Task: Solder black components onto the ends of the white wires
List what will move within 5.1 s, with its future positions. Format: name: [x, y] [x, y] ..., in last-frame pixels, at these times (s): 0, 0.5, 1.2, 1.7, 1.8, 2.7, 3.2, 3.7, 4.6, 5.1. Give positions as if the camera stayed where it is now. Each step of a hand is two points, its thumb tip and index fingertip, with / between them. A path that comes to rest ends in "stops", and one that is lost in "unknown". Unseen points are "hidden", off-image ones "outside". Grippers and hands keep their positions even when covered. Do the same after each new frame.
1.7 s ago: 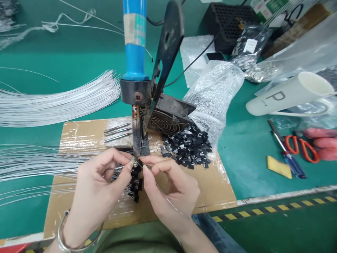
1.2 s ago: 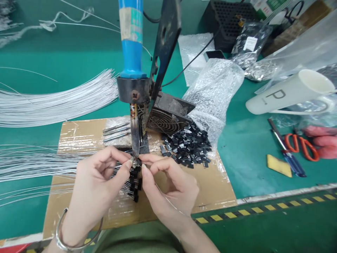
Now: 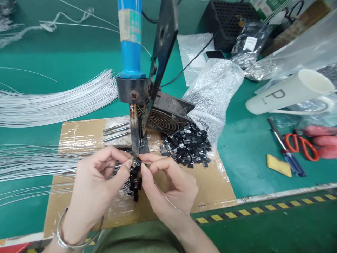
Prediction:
thin silver solder wire: [165, 196] [165, 196] [165, 196] [165, 196] [165, 197] [165, 194] [164, 181] [162, 183] [161, 181] [164, 181]
right hand: [142, 170]/[145, 177] [144, 170]/[146, 177] [143, 170]/[146, 177] [142, 171]/[145, 178] [142, 171]/[145, 179] [146, 168]/[148, 175] [139, 161]/[140, 175] [139, 157]/[142, 177] [140, 156]/[142, 174] [141, 154]/[144, 175]

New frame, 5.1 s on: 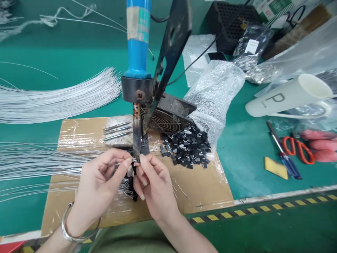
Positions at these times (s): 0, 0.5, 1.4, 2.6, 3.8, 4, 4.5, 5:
left hand: [130, 163]/[130, 162] [127, 162]/[131, 163] [128, 164]/[129, 164] [128, 162]/[127, 163] [121, 168]/[132, 169] [121, 168]/[132, 168] [121, 169]/[133, 169] [124, 172]/[128, 167]
right hand: [142, 154]/[144, 174] [142, 154]/[142, 173] [139, 155]/[140, 175] [142, 155]/[142, 173] [140, 159]/[142, 174] [141, 158]/[142, 174] [139, 161]/[140, 175] [140, 162]/[142, 176]

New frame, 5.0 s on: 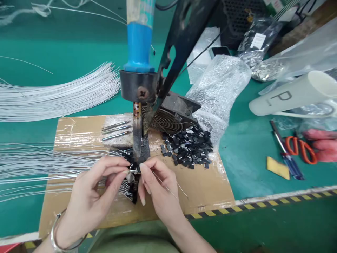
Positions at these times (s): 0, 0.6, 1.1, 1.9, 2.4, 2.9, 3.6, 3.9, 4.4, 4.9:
thin silver solder wire: [164, 187] [162, 187] [163, 183] [164, 181] [164, 181] [164, 181] [164, 181] [163, 181] [164, 179] [164, 178]
small black component: [137, 169] [137, 167] [138, 163] [139, 161] stops
left hand: [123, 173]/[128, 168] [118, 176]/[135, 176] [121, 169]/[133, 169] [122, 166]/[134, 165] [120, 166]/[134, 165] [121, 165]/[132, 166] [122, 164]/[132, 165] stops
right hand: [140, 164]/[142, 178] [139, 164]/[136, 174] [140, 158]/[138, 172] [141, 156]/[140, 172] [142, 156]/[141, 172] [140, 157]/[139, 172] [141, 156]/[140, 173] [140, 156]/[139, 172] [141, 154]/[141, 172] [141, 154]/[142, 173]

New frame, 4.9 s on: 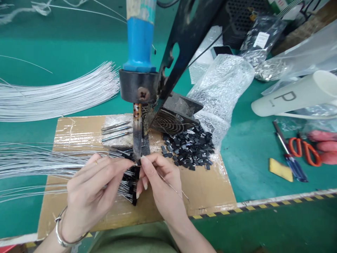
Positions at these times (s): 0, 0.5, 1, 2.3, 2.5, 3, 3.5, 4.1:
small black component: [139, 162] [138, 163] [138, 163] [139, 163] [139, 163] [141, 163] [139, 163] [146, 167]
left hand: [121, 166]/[133, 165] [120, 166]/[132, 166] [120, 167]/[132, 168] [120, 168]/[132, 167] [120, 168]/[132, 168] [123, 168]/[135, 167] [121, 167]/[133, 167] [131, 174]/[137, 167]
right hand: [141, 155]/[142, 175] [141, 155]/[142, 174] [140, 156]/[141, 174] [142, 157]/[144, 176] [142, 156]/[143, 177] [144, 158]/[146, 177] [142, 158]/[145, 177] [154, 168]/[153, 181]

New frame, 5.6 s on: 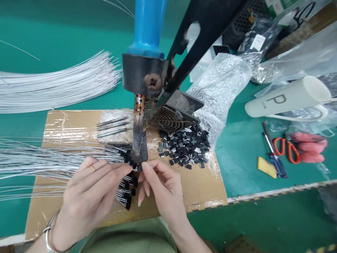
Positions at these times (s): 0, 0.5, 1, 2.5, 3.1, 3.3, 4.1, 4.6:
thin silver solder wire: [163, 184] [162, 176] [162, 185] [167, 187] [164, 188] [165, 190] [165, 188] [164, 180]
small black component: [140, 167] [137, 164] [137, 161] [141, 160] [138, 161] [138, 161] [139, 161] [138, 165]
pair of white wires: [67, 161] [63, 160] [64, 158] [61, 158] [59, 159] [59, 159] [57, 160] [61, 163]
left hand: [119, 171]/[134, 171] [117, 169]/[130, 167] [113, 164]/[129, 164] [115, 165]/[131, 164] [113, 166]/[130, 164] [113, 163]/[129, 163] [114, 165]/[131, 164] [121, 169]/[129, 169]
right hand: [146, 161]/[140, 175] [162, 166]/[158, 181] [147, 171]/[149, 179] [149, 172]/[151, 180] [148, 172]/[150, 180] [147, 174]/[150, 183] [150, 172]/[150, 182] [142, 159]/[139, 173]

